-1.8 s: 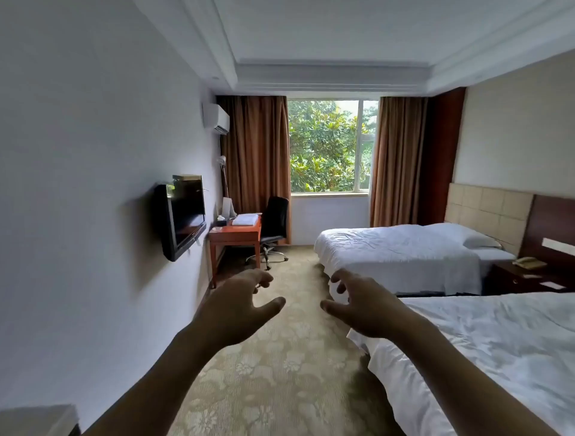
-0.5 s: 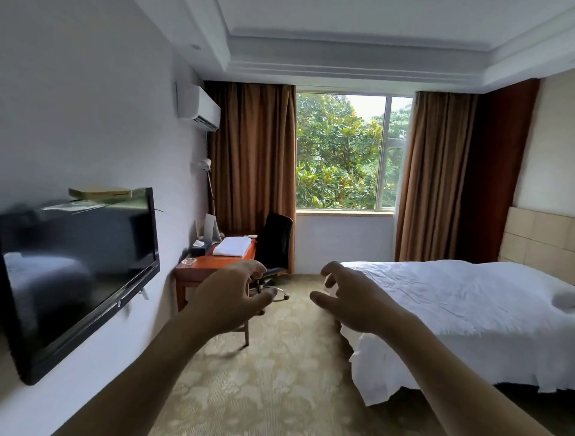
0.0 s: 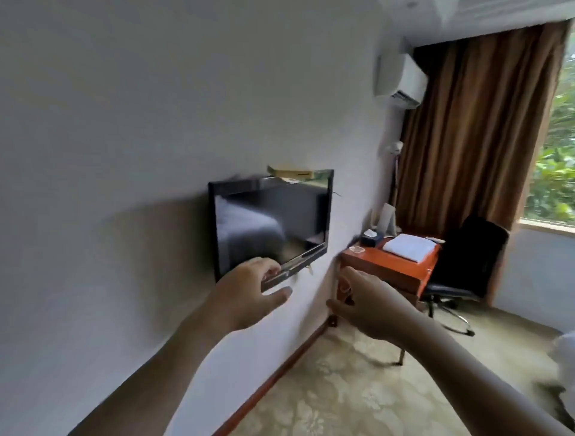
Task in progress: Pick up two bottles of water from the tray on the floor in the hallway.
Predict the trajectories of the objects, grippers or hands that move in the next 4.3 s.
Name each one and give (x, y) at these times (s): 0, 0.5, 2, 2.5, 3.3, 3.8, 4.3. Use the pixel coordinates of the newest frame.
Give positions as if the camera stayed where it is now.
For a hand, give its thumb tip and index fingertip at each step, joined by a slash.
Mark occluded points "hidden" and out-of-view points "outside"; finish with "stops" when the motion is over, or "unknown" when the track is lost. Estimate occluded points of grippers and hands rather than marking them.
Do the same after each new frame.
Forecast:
left hand: (291, 291)/(283, 274) outside unknown
right hand: (324, 301)/(332, 276) outside unknown

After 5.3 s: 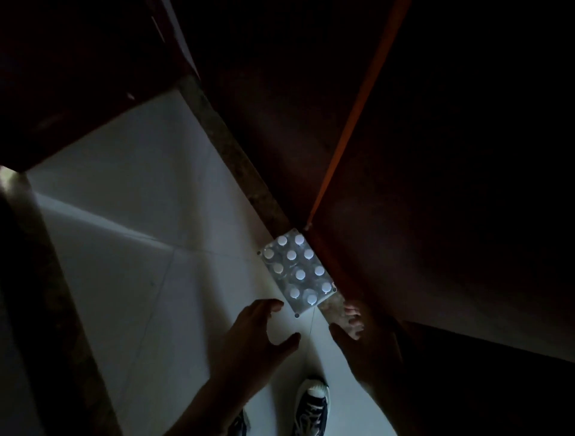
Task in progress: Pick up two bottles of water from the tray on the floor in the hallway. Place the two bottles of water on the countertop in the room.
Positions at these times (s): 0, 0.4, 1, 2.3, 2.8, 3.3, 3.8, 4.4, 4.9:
left hand: (300, 337)/(286, 302) (304, 306)/(297, 285) (300, 299)/(294, 281) unknown
right hand: (328, 329)/(340, 307) (298, 306)/(312, 291) (294, 298)/(313, 285) unknown

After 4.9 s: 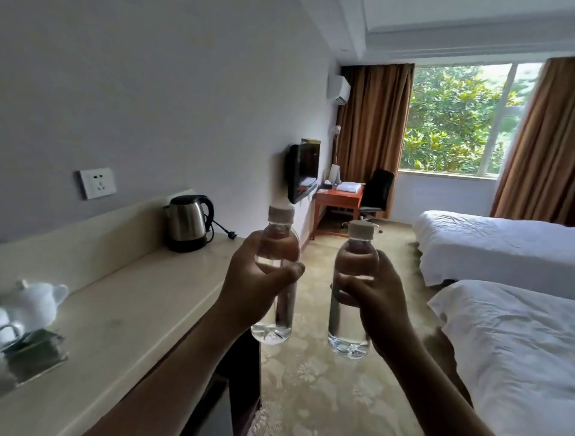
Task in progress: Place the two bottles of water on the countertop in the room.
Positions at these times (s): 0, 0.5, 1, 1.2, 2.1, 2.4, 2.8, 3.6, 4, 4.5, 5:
clear water bottle with white cap: (275, 277) (211, 225) (162, 226) (154, 239) (146, 265) (127, 262) (115, 255) (109, 251) (108, 251) (129, 225) hidden
clear water bottle with white cap: (353, 290) (259, 221) (190, 226) (178, 238) (177, 252) (173, 252) (151, 246) (128, 242) (126, 242) (145, 222) hidden
left hand: (299, 269)/(289, 244) (223, 221)/(217, 212) (174, 226)/(162, 216) (168, 240)/(151, 236) (164, 279)/(145, 279) (144, 281)/(126, 272) (133, 273)/(109, 267) (121, 271)/(104, 260) (122, 268)/(103, 262) (120, 252)/(109, 250) outside
right hand: (338, 282)/(343, 254) (249, 219)/(249, 205) (185, 231)/(181, 221) (173, 247)/(170, 238) (179, 272)/(174, 257) (171, 275)/(173, 258) (156, 267)/(155, 257) (132, 265)/(133, 254) (130, 266)/(130, 253) (126, 246)/(122, 241) outside

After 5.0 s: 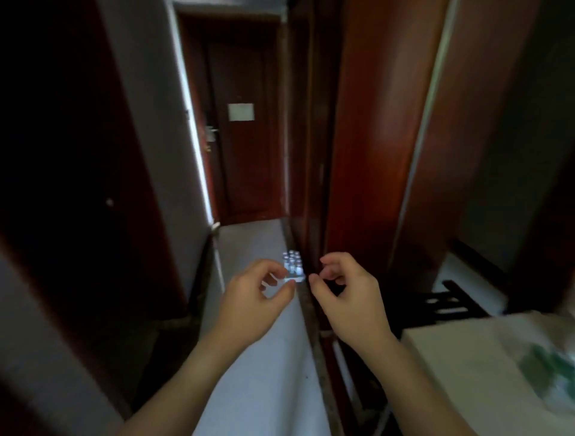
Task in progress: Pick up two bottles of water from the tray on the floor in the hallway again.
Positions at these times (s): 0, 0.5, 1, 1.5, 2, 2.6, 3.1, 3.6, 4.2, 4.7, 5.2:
clear water bottle with white cap: hidden hidden hidden hidden hidden hidden (283, 211) (286, 255) (285, 254) (287, 186) (284, 119)
clear water bottle with white cap: hidden hidden hidden hidden hidden hidden (286, 212) (291, 259) (291, 257) (296, 190) (289, 117)
left hand: (293, 284)/(289, 279) (229, 214)/(223, 204) (244, 183)/(242, 178) (235, 155)/(232, 156) (242, 145)/(241, 142) (268, 160)/(268, 157) (281, 213)/(282, 212) (287, 257)/(287, 253) (287, 255)/(286, 252) (289, 187)/(289, 183) (285, 117)/(286, 112)
right hand: (310, 278)/(318, 264) (253, 216)/(261, 203) (255, 184)/(260, 176) (244, 158)/(248, 154) (250, 146)/(253, 141) (273, 161)/(276, 159) (289, 212)/(291, 209) (287, 258)/(293, 256) (286, 255)/(292, 255) (292, 191)/(295, 188) (287, 113)/(292, 110)

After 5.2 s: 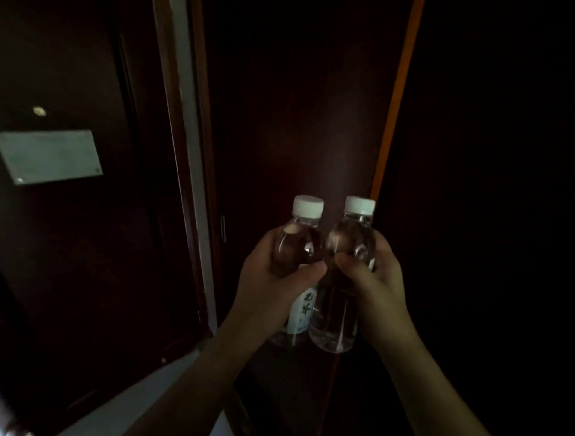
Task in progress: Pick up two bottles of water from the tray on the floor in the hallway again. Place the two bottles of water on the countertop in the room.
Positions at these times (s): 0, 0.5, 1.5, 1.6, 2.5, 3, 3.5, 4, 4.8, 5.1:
clear water bottle with white cap: (296, 272) (372, 252) hidden hidden hidden hidden hidden hidden hidden hidden
clear water bottle with white cap: (344, 275) (462, 276) hidden hidden hidden hidden hidden hidden hidden hidden
left hand: (316, 270)/(312, 238) (410, 247)/(406, 220) unknown
right hand: (337, 256)/(342, 226) (439, 249)/(457, 219) unknown

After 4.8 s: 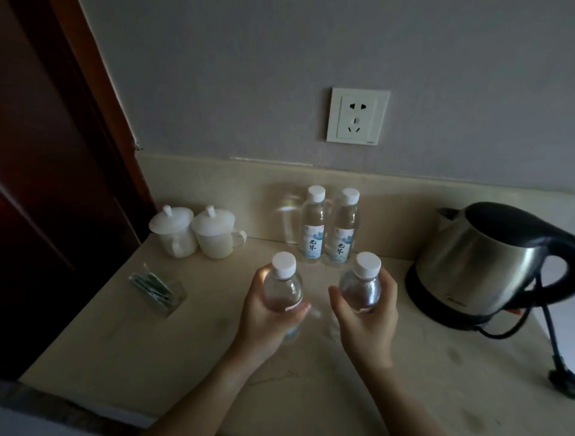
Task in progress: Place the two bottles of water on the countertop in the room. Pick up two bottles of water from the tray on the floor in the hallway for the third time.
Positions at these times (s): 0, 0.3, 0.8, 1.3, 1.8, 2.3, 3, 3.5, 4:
clear water bottle with white cap: (283, 292) (284, 294) (284, 239) (285, 223) (285, 222) (283, 220) hidden hidden hidden
clear water bottle with white cap: (358, 291) (356, 299) (372, 265) (372, 234) (371, 230) (372, 230) hidden hidden hidden
left hand: (307, 305)/(286, 276) (303, 330)/(282, 303) (296, 274)/(282, 256) (295, 258)/(283, 242) (294, 256)/(283, 238) (292, 261)/(276, 245) unknown
right hand: (330, 292)/(368, 267) (336, 334)/(350, 302) (349, 294)/(375, 281) (354, 261)/(372, 249) (354, 257)/(370, 245) (347, 276)/(377, 263) outside unknown

